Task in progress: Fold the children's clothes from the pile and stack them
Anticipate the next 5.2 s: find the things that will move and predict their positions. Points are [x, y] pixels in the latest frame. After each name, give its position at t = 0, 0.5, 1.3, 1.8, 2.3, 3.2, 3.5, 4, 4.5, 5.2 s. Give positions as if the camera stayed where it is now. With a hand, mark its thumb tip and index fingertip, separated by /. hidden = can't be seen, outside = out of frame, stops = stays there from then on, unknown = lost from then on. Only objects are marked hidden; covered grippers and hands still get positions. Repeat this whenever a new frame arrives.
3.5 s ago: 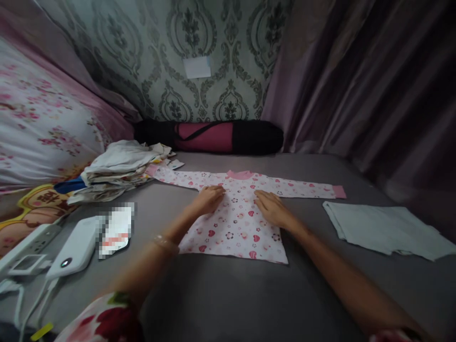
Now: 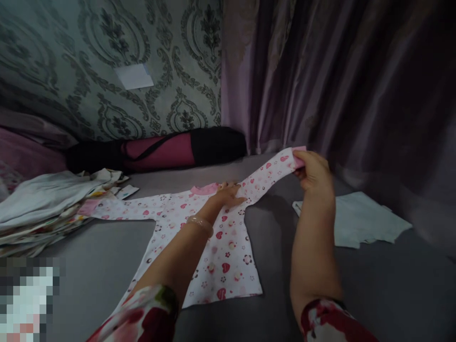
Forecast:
right hand: [293, 153]/[297, 155] [234, 153]/[239, 157] [203, 175]/[204, 174] [244, 166]/[239, 168] [220, 194]/[226, 183] [245, 178]/[244, 174] [229, 194]/[229, 186] [221, 196]/[231, 186] [245, 180]/[244, 177] [236, 188]/[232, 187]

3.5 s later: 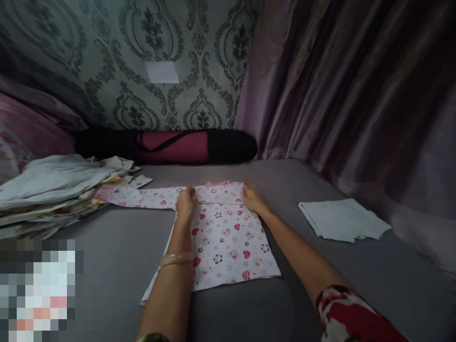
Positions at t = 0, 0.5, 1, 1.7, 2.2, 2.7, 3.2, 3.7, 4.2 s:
left hand: [192, 193]/[195, 190] [189, 197]/[194, 190] [191, 190]/[191, 185] [201, 198]/[206, 194] [202, 197]/[206, 193] [202, 198]/[205, 194] [202, 197]/[205, 193] [203, 197]/[205, 194] [203, 194]/[206, 190]
right hand: [243, 191]/[241, 185] [236, 193]/[243, 185] [257, 181]/[254, 178] [248, 187]/[244, 186] [246, 189]/[247, 189] [245, 186]/[249, 188] [247, 185]/[249, 186] [249, 183]/[248, 186] [256, 181]/[253, 179]

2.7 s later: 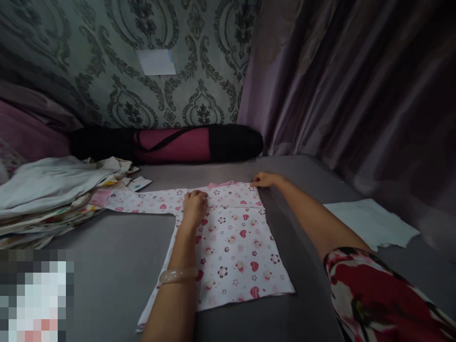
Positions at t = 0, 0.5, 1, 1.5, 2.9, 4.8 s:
left hand: [204, 201]/[208, 196] [204, 200]/[208, 196] [205, 200]/[208, 197] [205, 197]/[208, 192] [175, 218]/[175, 209] unknown
right hand: [251, 186]/[255, 188] [252, 185]/[254, 186] [255, 183]/[254, 186] [263, 181]/[259, 178] [238, 192]/[244, 181] [178, 206]/[187, 189]

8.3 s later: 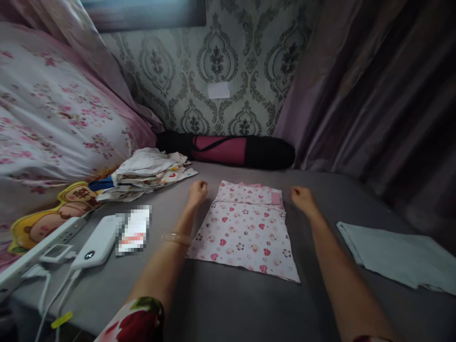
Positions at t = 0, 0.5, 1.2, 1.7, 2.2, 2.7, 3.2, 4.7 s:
left hand: [208, 185]/[210, 186] [245, 194]/[240, 185] [234, 191]/[230, 184] [233, 191]/[229, 185] [244, 193]/[243, 185] [236, 189]/[234, 183] [231, 195]/[229, 186] [193, 261]/[202, 255]
right hand: [289, 192]/[285, 192] [252, 194]/[255, 187] [251, 195]/[260, 186] [266, 198]/[265, 191] [252, 191]/[257, 185] [261, 189]/[264, 184] [266, 199]/[267, 190] [298, 287]/[285, 275]

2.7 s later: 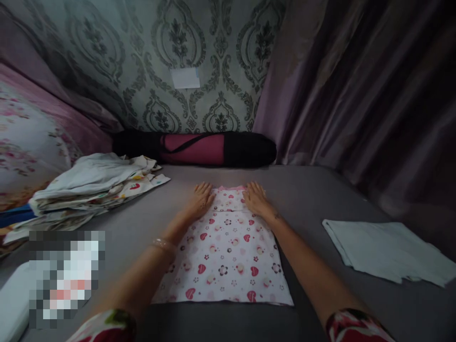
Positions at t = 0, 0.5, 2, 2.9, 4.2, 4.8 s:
pink patterned long-sleeve child's shirt: [228, 239] [228, 239] [226, 244] [228, 245] [230, 206] [229, 207]
left hand: [215, 196]/[213, 188] [209, 204]/[207, 192] [159, 309]/[173, 294] [157, 296]/[170, 289] [195, 189]/[194, 195] [194, 201]/[190, 202]
right hand: [243, 193]/[246, 186] [249, 204]/[250, 192] [291, 316]/[276, 301] [295, 302]/[277, 291] [264, 195]/[263, 199] [263, 193]/[265, 196]

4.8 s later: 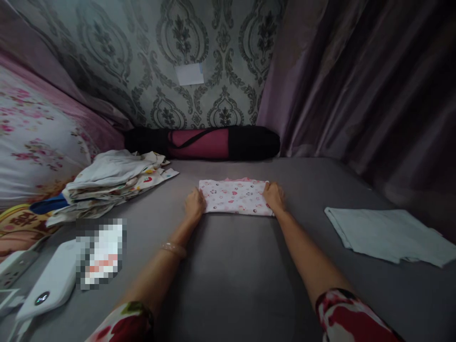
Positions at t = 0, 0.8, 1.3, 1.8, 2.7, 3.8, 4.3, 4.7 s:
pink patterned long-sleeve child's shirt: [235, 197] [235, 197] [235, 196] [234, 196] [242, 208] [242, 208] [238, 208] [238, 208]
left hand: [202, 191]/[199, 193] [205, 210]/[198, 215] [201, 199]/[197, 206] [204, 194]/[201, 198] [219, 192]/[219, 192] [218, 192]/[220, 187] [234, 205]/[232, 194] [233, 202]/[233, 191]
right hand: [268, 183]/[269, 186] [270, 208]/[271, 217] [269, 200]/[275, 208] [268, 198]/[272, 198] [270, 192]/[271, 192] [267, 191]/[267, 189] [237, 205]/[234, 194] [238, 204]/[235, 192]

